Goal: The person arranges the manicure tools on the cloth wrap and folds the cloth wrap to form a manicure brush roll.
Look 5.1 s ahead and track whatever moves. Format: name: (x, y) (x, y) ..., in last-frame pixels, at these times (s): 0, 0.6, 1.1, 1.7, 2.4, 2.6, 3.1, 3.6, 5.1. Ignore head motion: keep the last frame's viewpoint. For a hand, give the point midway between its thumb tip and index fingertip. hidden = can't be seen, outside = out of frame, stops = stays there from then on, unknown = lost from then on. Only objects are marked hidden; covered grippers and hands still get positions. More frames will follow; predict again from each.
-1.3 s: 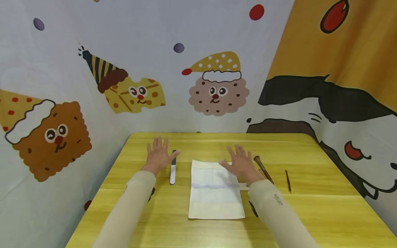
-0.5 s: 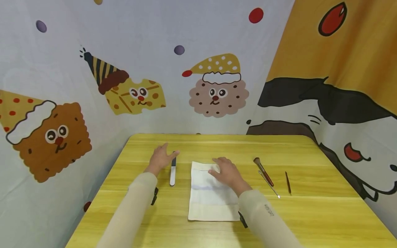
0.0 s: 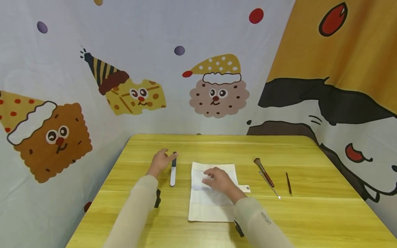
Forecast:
grey and white nail file: (174, 169) (174, 169) (174, 169) (174, 169) (174, 169) (174, 169) (174, 162) (183, 159) (195, 171)
left hand: (173, 152) (172, 159) (173, 160) (174, 161) (176, 162) (177, 163) (175, 160) (185, 153) (195, 165)
right hand: (204, 178) (201, 188) stops

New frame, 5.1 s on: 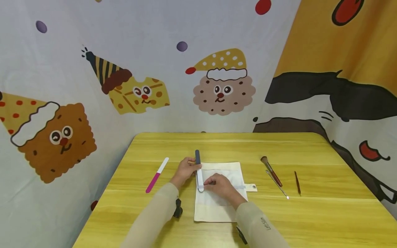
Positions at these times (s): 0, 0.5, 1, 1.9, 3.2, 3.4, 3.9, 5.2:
grey and white nail file: (199, 171) (200, 174) (200, 177) (200, 176) (201, 181) (201, 182) stops
left hand: (199, 164) (199, 167) (197, 161) (200, 156) (202, 167) (202, 169) (199, 167) (160, 161)
right hand: (205, 188) (207, 186) (206, 186) (206, 184) (206, 182) (206, 182) (210, 179) (215, 186)

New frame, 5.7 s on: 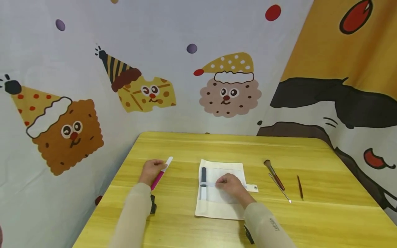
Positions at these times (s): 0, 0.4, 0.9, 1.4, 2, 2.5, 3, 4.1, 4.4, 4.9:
pink and white nail file: (161, 174) (161, 173) (162, 173) (168, 164) (190, 158) (205, 158) (211, 163) (214, 171) stops
left hand: (165, 164) (166, 165) (166, 167) (169, 162) (188, 147) (203, 148) (209, 153) (212, 157) stops

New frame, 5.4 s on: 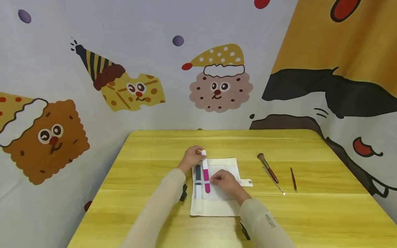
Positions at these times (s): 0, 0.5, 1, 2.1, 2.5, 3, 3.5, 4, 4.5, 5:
pink and white nail file: (206, 172) (206, 177) (207, 179) (208, 185) (208, 186) (208, 189) stops
left hand: (206, 154) (205, 159) (206, 162) (207, 167) (207, 167) (206, 163) (206, 162) (211, 167) (216, 178) (217, 183)
right hand: (212, 182) (213, 181) (213, 181) (212, 180) (212, 180) (212, 180) (213, 179) (229, 164) (259, 153) (272, 154)

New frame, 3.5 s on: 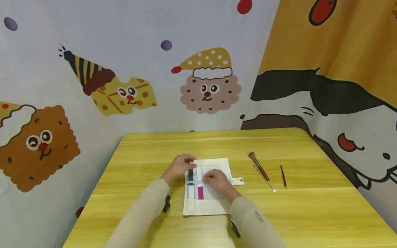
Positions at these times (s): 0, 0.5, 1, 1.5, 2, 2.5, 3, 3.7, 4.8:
brush with dark red handle: (259, 166) (259, 166) (259, 166) (259, 166) (259, 166) (257, 167) (256, 165) (233, 157) (210, 172)
left hand: (198, 163) (203, 167) (208, 178) (209, 182) stops
right hand: (205, 179) (220, 164) (249, 152) (262, 152) (259, 157) (255, 160) (255, 159) (233, 146) (213, 162)

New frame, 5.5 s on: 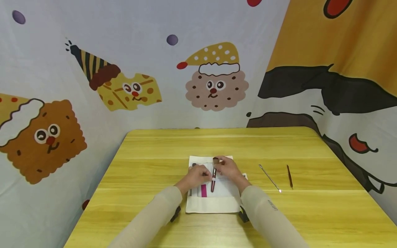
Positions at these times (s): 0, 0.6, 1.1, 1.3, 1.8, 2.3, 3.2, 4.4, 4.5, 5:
brush with dark red handle: (214, 175) (213, 179) (213, 180) (213, 180) (214, 181) (214, 183) (214, 189) stops
left hand: (212, 179) (212, 179) (213, 180) (213, 180) (213, 180) (213, 180) (219, 177) (222, 183) stops
right hand: (216, 162) (215, 168) (213, 168) (213, 170) (213, 171) (216, 176) (250, 158) (267, 172) stops

